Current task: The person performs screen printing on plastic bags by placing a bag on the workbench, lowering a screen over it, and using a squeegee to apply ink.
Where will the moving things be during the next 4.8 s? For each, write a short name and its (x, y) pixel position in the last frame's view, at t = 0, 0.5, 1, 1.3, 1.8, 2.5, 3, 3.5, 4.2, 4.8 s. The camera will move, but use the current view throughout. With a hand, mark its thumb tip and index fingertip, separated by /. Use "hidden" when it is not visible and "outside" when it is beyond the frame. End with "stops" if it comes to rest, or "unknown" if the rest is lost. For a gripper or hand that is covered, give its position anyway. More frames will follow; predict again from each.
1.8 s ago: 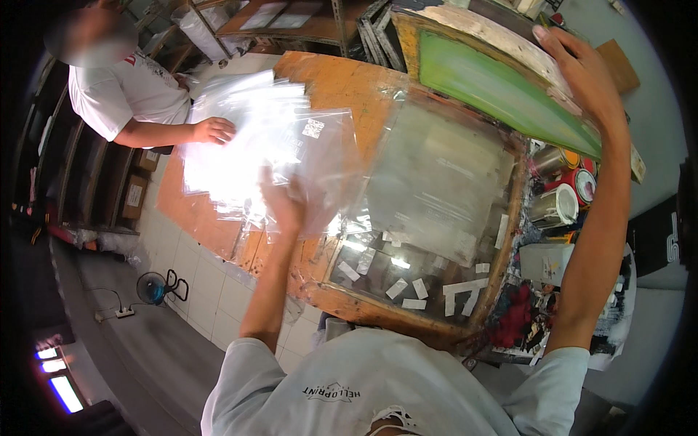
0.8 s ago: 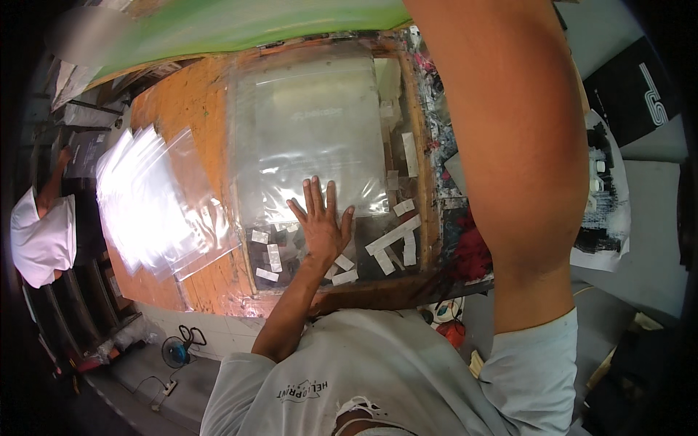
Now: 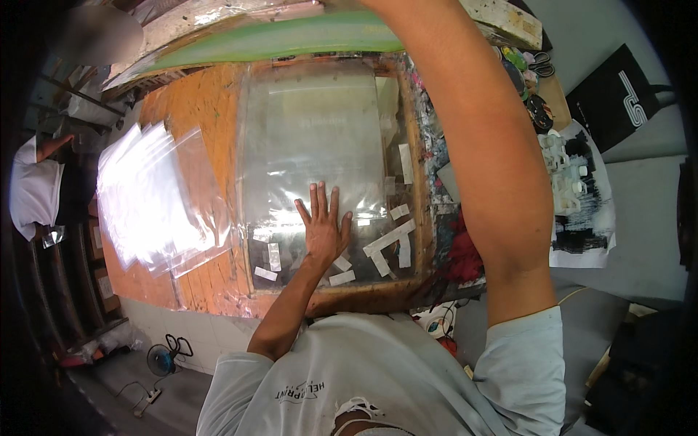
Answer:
red-framed printing screen with green mesh: (300, 35) (287, 40) (320, 146) (324, 146) (325, 143) (318, 142) (255, 99) (240, 13) (272, 28) (309, 23)
long dark squeegee: hidden outside (331, 202) (333, 208) (329, 146) (332, 199) (285, 44) (279, 4) outside hidden
clear plastic zip bag: (312, 149) (308, 148) hidden hidden hidden hidden (267, 165) (308, 142) (136, 195) hidden
clear plastic zip bag: hidden hidden hidden hidden hidden hidden hidden hidden (191, 211) (314, 147)
right hand: outside outside (321, 211)/(305, 180) (332, 211)/(312, 185) (327, 150)/(307, 126) (334, 211)/(306, 175) (224, 43)/outside outside outside outside

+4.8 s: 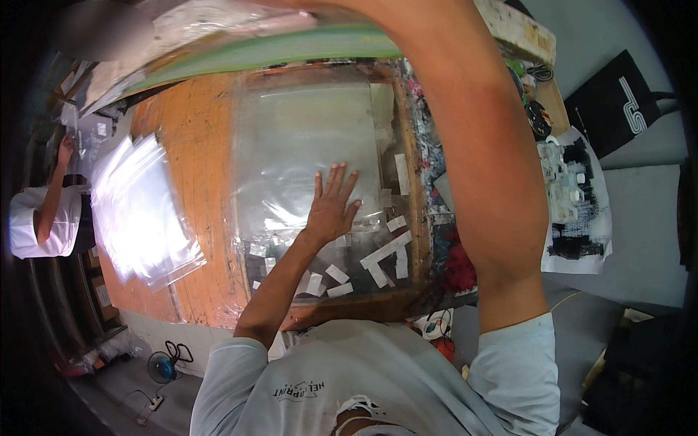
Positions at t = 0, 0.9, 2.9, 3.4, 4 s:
red-framed printing screen with green mesh: (300, 41) (287, 61) (315, 157) (320, 158) (317, 164)
long dark squeegee: hidden hidden (323, 202) (327, 220) (321, 102)
clear plastic zip bag: (309, 158) (300, 181) hidden hidden hidden
left hand: (358, 202)/(354, 172) (347, 224)/(328, 199) (295, 264)/(301, 262) (294, 258)/(299, 249) (294, 270)/(300, 268)
right hand: outside outside (327, 207)/(298, 184) (324, 224)/(302, 203) (318, 117)/(303, 89)

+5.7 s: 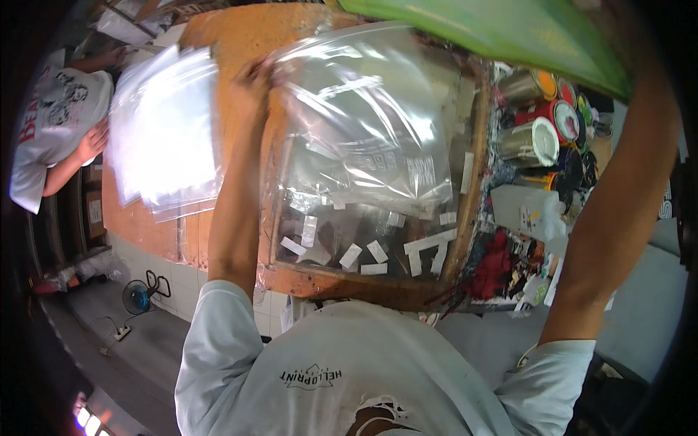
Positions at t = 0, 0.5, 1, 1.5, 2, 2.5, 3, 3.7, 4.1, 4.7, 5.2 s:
red-framed printing screen with green mesh: (507, 33) (442, 9) (460, 29) (466, 24) (462, 34) (457, 36) (434, 21) (482, 8) (514, 16) (500, 21) (482, 23)
long dark squeegee: hidden outside (554, 2) hidden hidden hidden outside hidden hidden hidden outside
stack of clear plastic bags: (166, 131) (166, 131) (166, 132) (175, 126) (179, 132) (188, 152) (179, 151) (185, 147) stops
clear plastic zip bag: (365, 120) (61, 102) (61, 102) (61, 102) (61, 102) hidden hidden hidden hidden hidden hidden
clear plastic zip bag: hidden hidden hidden hidden hidden hidden (143, 183) (342, 147) (489, 147) (457, 154) (439, 163)
left hand: (270, 60)/(268, 58) (144, 178)/(138, 180) (133, 181)/(127, 183) (126, 148)/(116, 157) (138, 133)/(127, 136) (143, 155)/(130, 161) (235, 150)/(211, 135) unknown
right hand: outside outside (582, 2)/(574, 2) (607, 26)/(613, 39) (612, 40)/(629, 65) (600, 45)/(594, 40) outside unknown

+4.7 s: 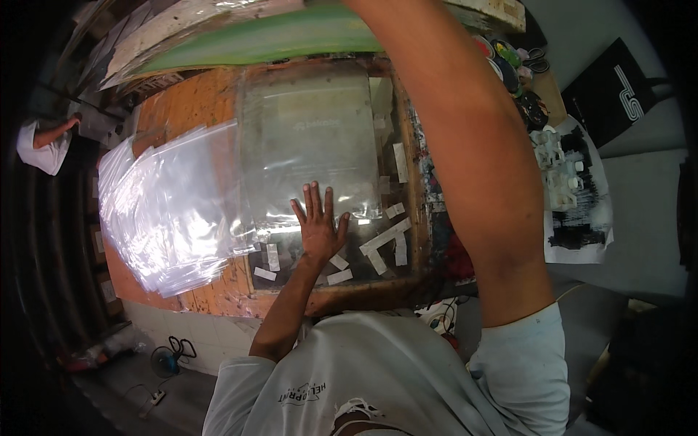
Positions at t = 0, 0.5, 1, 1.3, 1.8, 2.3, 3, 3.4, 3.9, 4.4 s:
red-framed printing screen with green mesh: (284, 35) (278, 44) (317, 150) (319, 145) (322, 146) (317, 147) (284, 123) (245, 55) (232, 38) (246, 49)
long dark squeegee: hidden outside (329, 207) (331, 217) (320, 121) (319, 99) (294, 160) (265, 3) outside outside
clear plastic zip bag: (309, 150) (294, 166) hidden hidden hidden hidden hidden (290, 143) (195, 162) (102, 87)
left hand: (345, 215)/(328, 189) (346, 212)/(328, 185) (287, 241)/(300, 237) (292, 241)/(302, 238) (295, 249)/(303, 245) (296, 251)/(299, 251) (253, 230)/(248, 202) (276, 109)/(270, 101) (194, 144)/(193, 141) (268, 205)/(259, 189)
right hand: outside outside (322, 210)/(304, 182) (329, 220)/(309, 194) (318, 125)/(299, 102) (318, 101)/(296, 83) (261, 170)/(265, 115) (220, 8)/(269, 2) outside outside

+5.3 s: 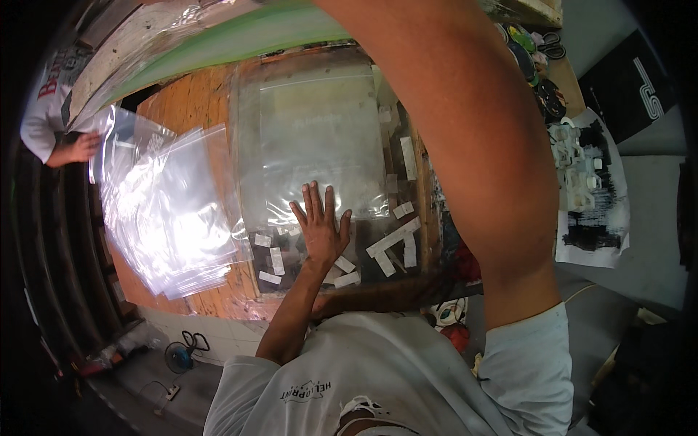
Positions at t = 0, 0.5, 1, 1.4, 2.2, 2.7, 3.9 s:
red-framed printing screen with green mesh: (245, 35) (252, 51) (298, 141) (320, 143) (323, 144) (300, 154) (257, 28)
long dark squeegee: hidden hidden (310, 205) (332, 216) (320, 95) (318, 222) hidden
clear plastic zip bag: (318, 150) (312, 148) hidden hidden hidden hidden (210, 167)
left hand: (346, 213)/(328, 189) (349, 214)/(330, 190) (277, 276)/(277, 240) (297, 243)/(307, 243) (299, 255)/(307, 252) (270, 259)/(276, 245) (155, 193)/(153, 195)
right hand: outside outside (276, 213)/(278, 174) (331, 218)/(306, 197) (315, 109)/(297, 82) (298, 237)/(283, 197) outside

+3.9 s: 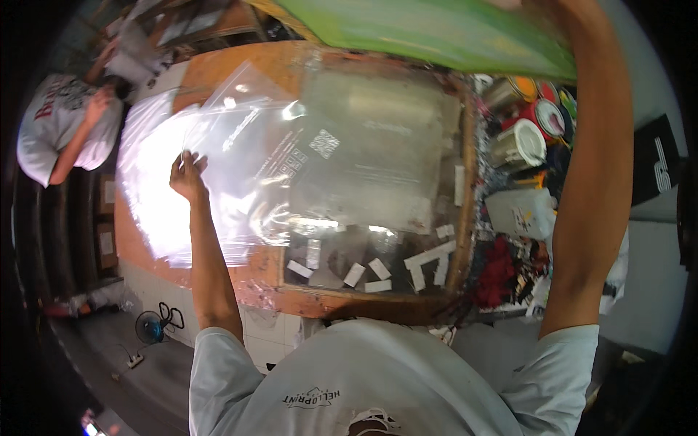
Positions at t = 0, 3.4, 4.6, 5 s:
red-framed printing screen with green mesh: (436, 31) (410, 59) (409, 36) (465, 38)
clear plastic zip bag: hidden hidden (356, 154) (374, 150)
left hand: (190, 150)/(186, 152) (420, 224)/(411, 185) (389, 195)/(388, 164) (401, 204)/(397, 174)

